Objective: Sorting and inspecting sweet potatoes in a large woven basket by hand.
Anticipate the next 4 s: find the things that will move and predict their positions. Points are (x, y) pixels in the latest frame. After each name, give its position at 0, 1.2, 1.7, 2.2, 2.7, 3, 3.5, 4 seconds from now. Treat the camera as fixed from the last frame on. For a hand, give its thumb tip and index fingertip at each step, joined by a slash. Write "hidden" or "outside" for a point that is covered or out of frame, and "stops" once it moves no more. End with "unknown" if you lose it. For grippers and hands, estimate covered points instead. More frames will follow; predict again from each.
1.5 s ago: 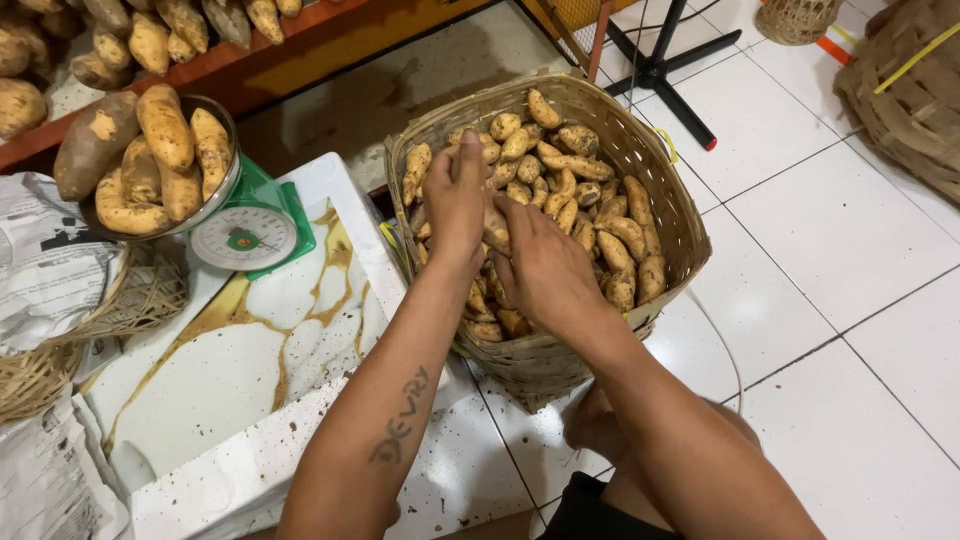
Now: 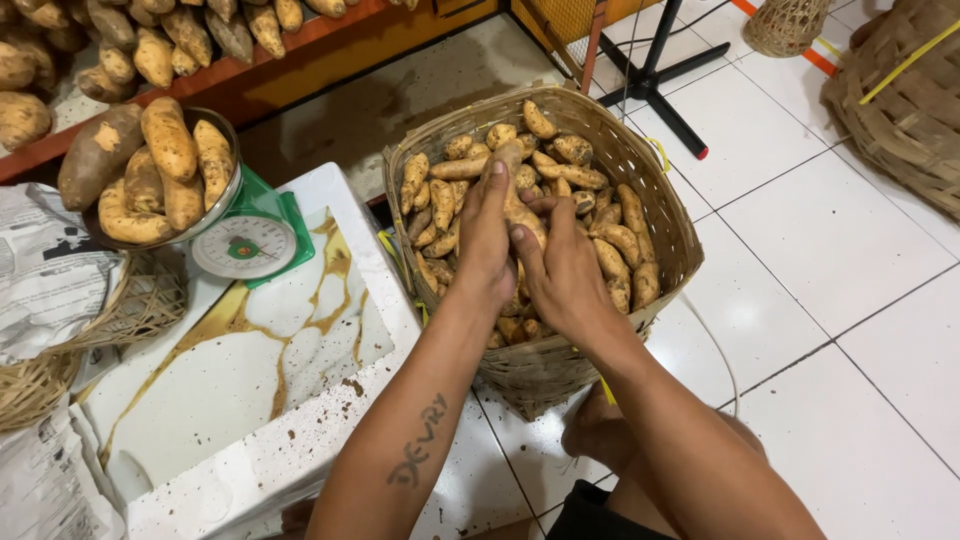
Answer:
long curved sweet potato: (511, 195) (474, 171) (490, 188) (545, 252) (539, 251) (525, 237) (556, 254) (528, 255)
left hand: (496, 167)/(495, 175) (481, 156)/(461, 168) (482, 208)/(476, 182) (555, 306)/(526, 244) (561, 310)/(534, 278) (544, 292)/(530, 265) (576, 299)/(551, 273) (505, 224)/(557, 259)
right hand: (516, 227)/(527, 212) (499, 234)/(495, 181) (500, 210)/(516, 165) (540, 191)/(533, 182) (522, 202)/(522, 198) (498, 229)/(514, 195) (579, 183)/(562, 193) (549, 194)/(541, 189)

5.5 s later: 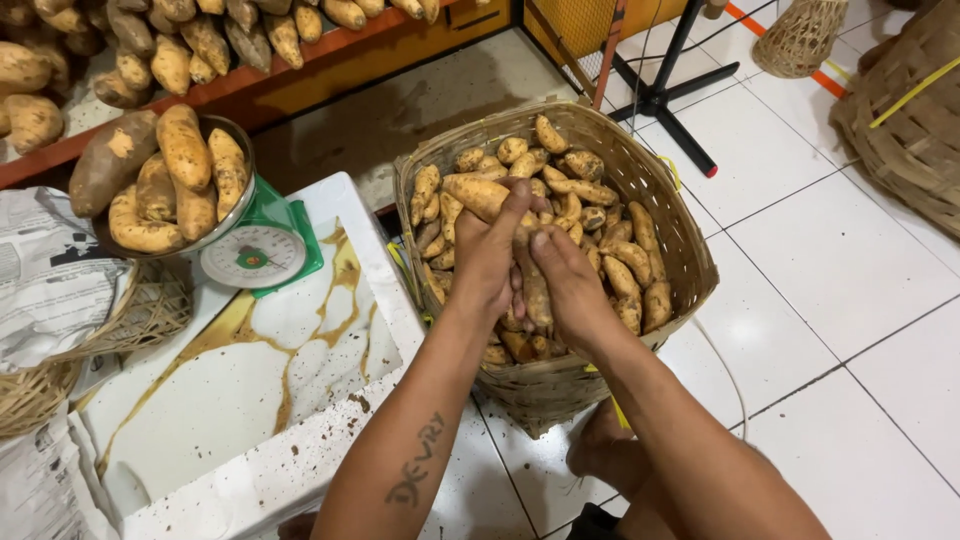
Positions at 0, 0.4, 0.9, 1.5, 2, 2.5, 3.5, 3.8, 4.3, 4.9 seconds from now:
long curved sweet potato: (514, 225) (499, 265) (504, 217) (535, 235) (561, 256) (561, 272) (544, 289) (552, 300) (559, 281) (582, 360)
left hand: (529, 190)/(533, 211) (448, 160)/(483, 202) (519, 195)/(513, 202) (525, 240)/(528, 224) (584, 297)/(544, 275) (562, 284)/(544, 294) (523, 246)/(552, 272) (583, 301)/(562, 275) (583, 329)/(570, 320) (603, 370)/(622, 372)
right hand: (541, 233)/(514, 240) (510, 252)/(497, 272) (531, 244)/(525, 202) (539, 225)/(543, 175) (565, 208)/(566, 182) (578, 196)/(568, 223) (567, 205)/(576, 231) (571, 215)/(578, 254) (521, 241)/(533, 236) (600, 266)/(590, 273)

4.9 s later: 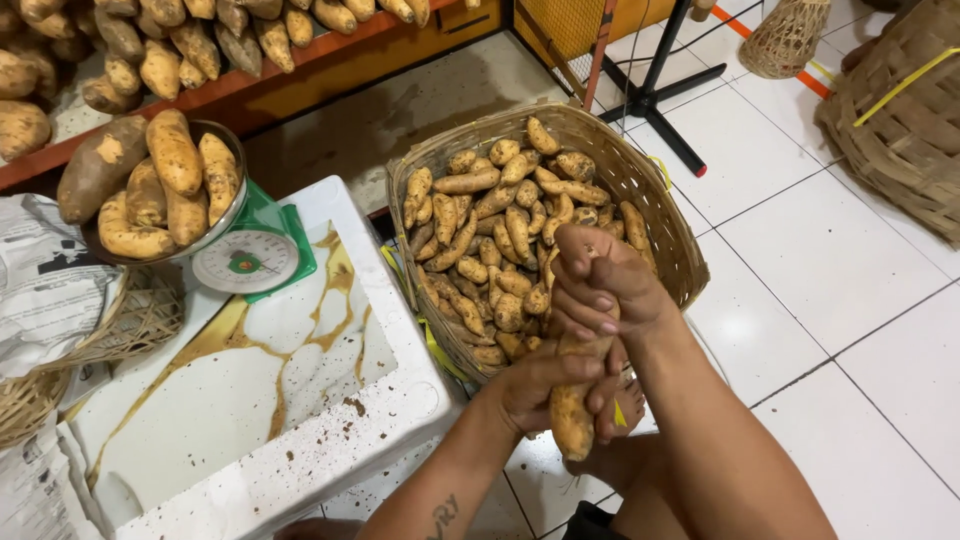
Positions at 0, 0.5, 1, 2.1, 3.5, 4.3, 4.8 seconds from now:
long curved sweet potato: (579, 360) (561, 287) (550, 236) (542, 237) (473, 223) (553, 275) (510, 249)
left hand: (600, 370)/(619, 372) (578, 319)/(554, 292) (526, 286)/(518, 218) (557, 320)/(523, 308) (467, 219)/(506, 253) (571, 322)/(536, 286) (471, 226)/(459, 209)
right hand: (596, 267)/(586, 274) (578, 202)/(571, 202) (521, 224)/(556, 197) (509, 249)/(551, 185) (518, 243)/(497, 273) (579, 193)/(569, 197) (509, 263)/(527, 240)

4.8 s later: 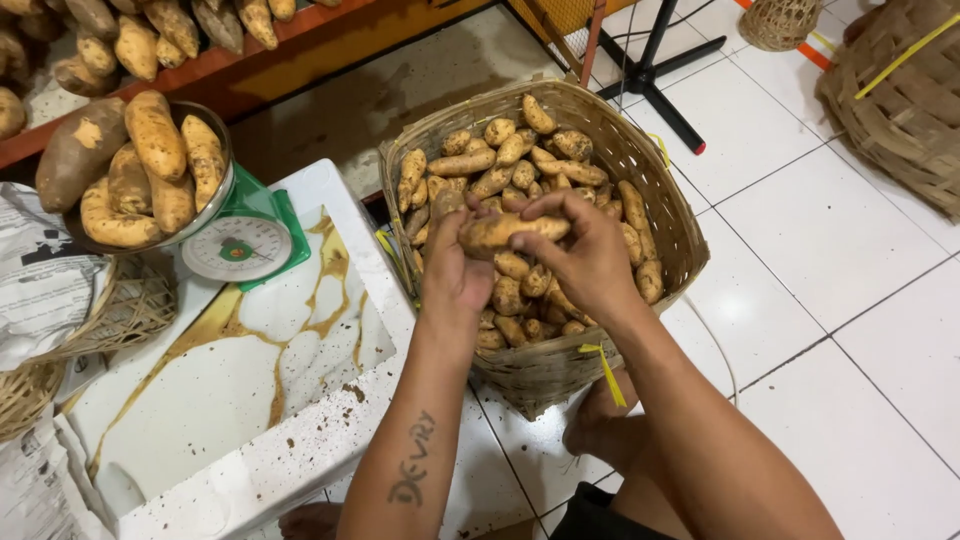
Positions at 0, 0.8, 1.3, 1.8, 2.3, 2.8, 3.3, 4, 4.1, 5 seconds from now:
long curved sweet potato: (507, 231) (483, 222) (479, 224) (468, 196) (447, 228) (446, 242) (482, 238) (512, 287) (514, 310) (483, 234)
left hand: (466, 208)/(454, 191) (427, 166)/(467, 171) (439, 168)/(471, 183) (490, 199)/(493, 195) (421, 152)/(456, 173) (431, 154)/(444, 139) (439, 178)/(440, 179) (552, 283)/(566, 235) (553, 310)/(585, 271) (484, 178)/(473, 167)
right hand: (506, 245)/(524, 221) (533, 219)/(502, 229) (510, 243)/(502, 236) (491, 258)/(492, 212) (469, 270)/(468, 235) (471, 275)/(477, 299) (518, 264)/(516, 226) (495, 350)/(488, 339) (505, 352)/(496, 354) (483, 276)/(486, 247)

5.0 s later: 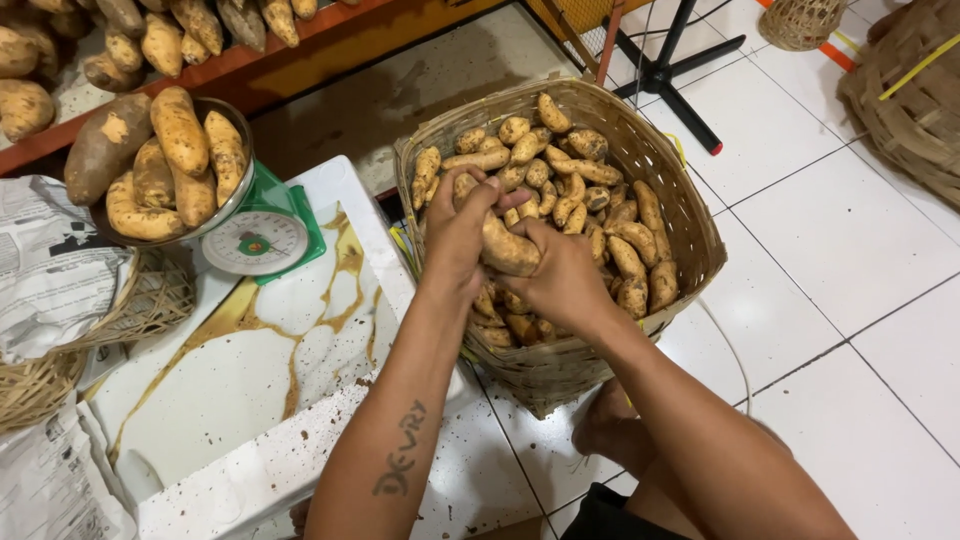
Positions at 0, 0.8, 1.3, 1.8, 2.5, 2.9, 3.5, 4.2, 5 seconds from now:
long curved sweet potato: (497, 237) (504, 261) (507, 264) (531, 315) (485, 257) (508, 255) (480, 254) (463, 278) (490, 274)
left hand: (498, 181)/(488, 169) (520, 188)/(529, 179) (482, 217)/(489, 221) (579, 284)/(582, 272) (465, 195)/(476, 210) (511, 213)/(492, 180) (455, 177)/(494, 223) (455, 183)/(468, 202) (472, 202)/(494, 189)
right hand: (496, 279)/(498, 250) (508, 328)/(502, 306) (530, 249)/(540, 266) (517, 334)/(486, 335) (506, 294)/(496, 249) (538, 249)/(502, 268) (499, 278)/(512, 275) (510, 265)/(494, 292) (536, 258)/(513, 259)

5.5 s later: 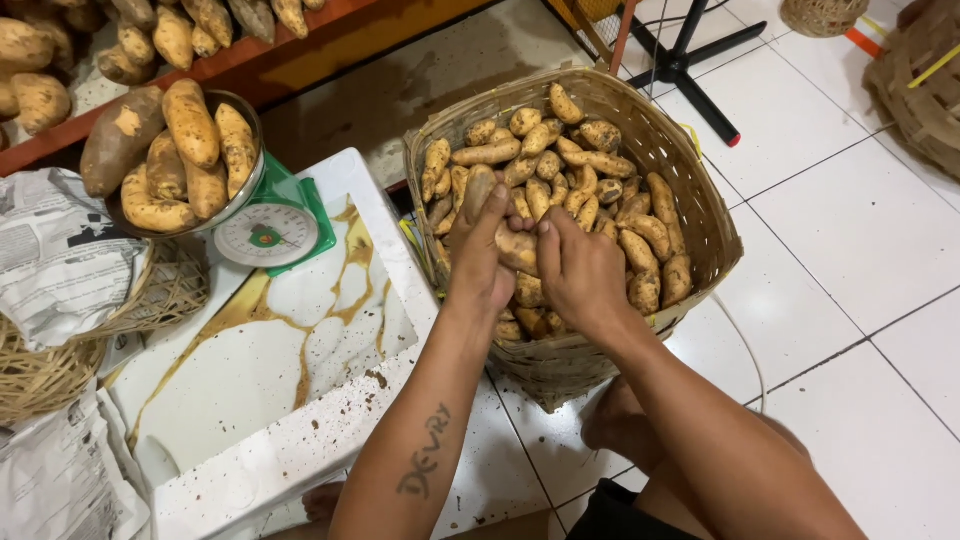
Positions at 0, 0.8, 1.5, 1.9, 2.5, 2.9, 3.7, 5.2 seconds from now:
long curved sweet potato: (507, 240) (538, 179) (569, 244) (576, 255) (560, 222) (544, 211) (474, 196) (112, 146)
left hand: (507, 186)/(500, 174) (580, 190)/(549, 178) (591, 274)/(555, 212) (608, 312)/(568, 212) (559, 254)/(548, 238) (503, 245)/(522, 244) (478, 262)/(451, 226) (132, 187)/(123, 175)
right hand: (548, 226)/(537, 247) (571, 215)/(559, 199) (563, 193)/(544, 201) (592, 188)/(586, 188) (583, 187)/(593, 165) (577, 186)/(590, 156) (474, 198)/(515, 167) (113, 189)/(131, 144)

